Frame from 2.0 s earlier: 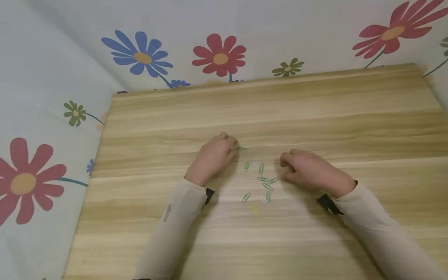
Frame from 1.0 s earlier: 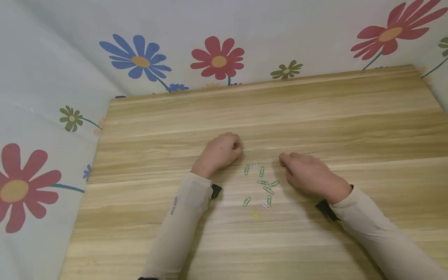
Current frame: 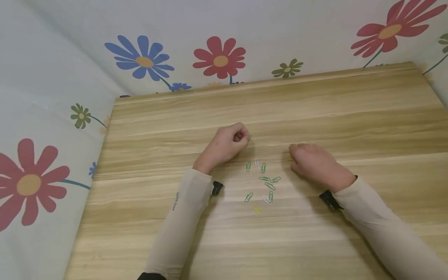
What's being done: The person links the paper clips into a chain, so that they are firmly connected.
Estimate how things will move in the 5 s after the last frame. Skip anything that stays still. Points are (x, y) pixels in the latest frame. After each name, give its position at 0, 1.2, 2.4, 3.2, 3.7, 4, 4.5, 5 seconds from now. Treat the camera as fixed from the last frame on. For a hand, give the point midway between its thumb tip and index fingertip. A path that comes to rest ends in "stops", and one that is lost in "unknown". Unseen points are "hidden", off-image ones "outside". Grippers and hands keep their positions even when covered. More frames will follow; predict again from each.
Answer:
green paper clip: (250, 138) (260, 135) (260, 138) (255, 133) (244, 127) (239, 124) (234, 121) (234, 122)
yellow paper clip: hidden (264, 136) (263, 141) (260, 140) (245, 133) (240, 131) (235, 128) (236, 128)
left hand: (243, 139) (251, 136) (252, 135) (249, 128) (237, 126) (232, 122) (227, 119) (228, 119)
right hand: (289, 160) (260, 137) (259, 141) (257, 142) (256, 151) (255, 158) (252, 161) (250, 166)

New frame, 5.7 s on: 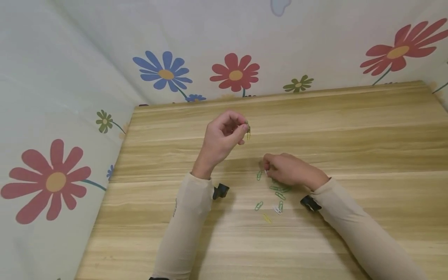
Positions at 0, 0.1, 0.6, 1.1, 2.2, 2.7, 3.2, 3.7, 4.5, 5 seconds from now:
green paper clip: (249, 129) (248, 128) (248, 130) (254, 130) (264, 135) (265, 140) hidden hidden hidden hidden
green paper clip: hidden hidden hidden (270, 154) (273, 129) (269, 136) (269, 136) (268, 134) (251, 119) (248, 114)
left hand: (242, 126) (241, 126) (242, 127) (248, 129) (257, 135) (264, 140) (261, 145) (262, 144) (244, 128) (240, 124)
right hand: (262, 170) (263, 170) (268, 175) (271, 153) (272, 127) (267, 133) (268, 136) (265, 133) (259, 151) (258, 168)

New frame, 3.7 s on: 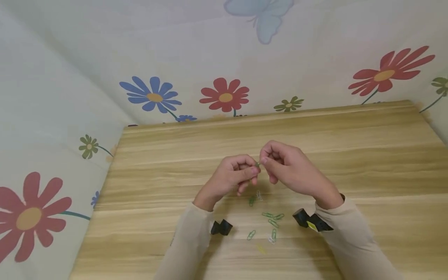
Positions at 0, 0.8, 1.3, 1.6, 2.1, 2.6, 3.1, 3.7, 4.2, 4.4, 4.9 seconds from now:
green paper clip: (258, 163) (241, 149) (237, 145) (235, 142) (235, 139) (247, 148) (262, 160) (265, 165) (266, 165) (265, 173) hidden
white paper clip: (259, 194) (259, 194) (259, 194) (258, 198) (262, 184) (266, 167) (269, 166) (271, 164) (272, 162) (268, 169) (265, 174)
left hand: (253, 170) (234, 157) (229, 154) (227, 152) (228, 152) (238, 156) (250, 168) (255, 173) (259, 172) (260, 168) (259, 172)
right hand: (256, 160) (250, 177) (250, 191) (253, 194) (255, 195) (260, 163) (264, 155) (268, 150) (268, 153) (263, 161) (260, 165)

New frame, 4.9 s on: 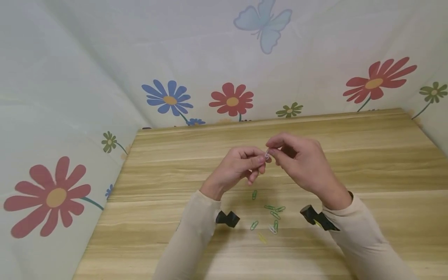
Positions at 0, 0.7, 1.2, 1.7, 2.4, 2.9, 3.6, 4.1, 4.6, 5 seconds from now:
green paper clip: hidden hidden (223, 147) (223, 146) hidden hidden (242, 157) hidden hidden hidden
yellow paper clip: hidden hidden (226, 152) (226, 151) (227, 152) (229, 152) (242, 161) hidden hidden hidden
white paper clip: (267, 156) (240, 134) (223, 127) (223, 127) (225, 129) (227, 130) (249, 140) (263, 148) (267, 155) (268, 157)
green paper clip: (254, 195) (254, 195) hidden hidden (259, 190) (260, 179) (262, 161) (268, 154) (273, 150) (272, 154)
left hand: (262, 160) (234, 143) (218, 136) (217, 137) (218, 139) (221, 139) (241, 147) (252, 153) (258, 160) (259, 162)
right hand: (263, 151) (255, 169) (245, 198) (248, 194) (255, 187) (259, 186) (259, 157) (267, 147) (271, 145) (269, 149)

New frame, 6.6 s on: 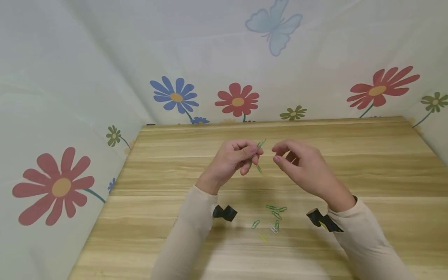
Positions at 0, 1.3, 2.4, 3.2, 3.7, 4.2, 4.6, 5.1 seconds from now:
green paper clip: (259, 168) (240, 156) (237, 154) hidden hidden (254, 167) (255, 168) (256, 178)
yellow paper clip: (262, 174) (240, 162) (237, 159) (246, 160) (250, 165) (255, 170) (255, 173) (256, 183)
green paper clip: (260, 145) (245, 132) (242, 130) (254, 141) (262, 150) (260, 151) (266, 151) hidden
green paper clip: (282, 209) hidden hidden (274, 144) (269, 147) (265, 149) (274, 146) (267, 152)
left hand: (253, 151) (237, 140) (235, 138) (247, 147) (254, 151) (252, 151) (258, 154) (258, 154)
right hand: (267, 155) (280, 208) (282, 204) (270, 142) (266, 142) (261, 148) (273, 146) (262, 152)

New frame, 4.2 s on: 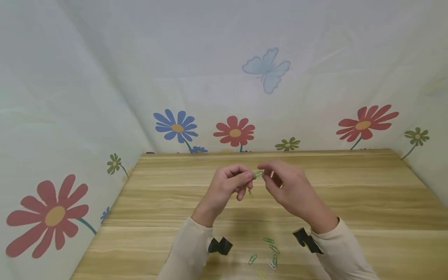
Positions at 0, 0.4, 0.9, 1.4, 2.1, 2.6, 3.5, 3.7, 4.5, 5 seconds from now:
green paper clip: (250, 191) (250, 193) (252, 203) (239, 190) (241, 193) (235, 186) (236, 187) (234, 181) (237, 176) (248, 181)
yellow paper clip: (251, 195) (250, 198) (252, 208) (239, 195) (237, 192) (235, 191) (236, 192) (234, 186) (238, 181) hidden
green paper clip: hidden hidden (252, 197) (240, 184) (240, 185) (235, 179) (235, 180) (233, 175) (236, 170) (248, 175)
green paper clip: (260, 173) (268, 171) (262, 176) (243, 160) (241, 157) (235, 154) (234, 154) (230, 151) (237, 150) (252, 157)
yellow paper clip: (261, 275) (261, 275) (261, 275) hidden hidden hidden hidden hidden hidden (262, 163)
left hand: (247, 176) (253, 179) (254, 179) (238, 166) (236, 165) (230, 160) (230, 160) (228, 156) (234, 155) (246, 160)
right hand: (256, 174) (268, 172) (258, 177) (256, 257) (250, 207) (250, 200) (254, 182) (256, 183) (263, 190) (258, 164)

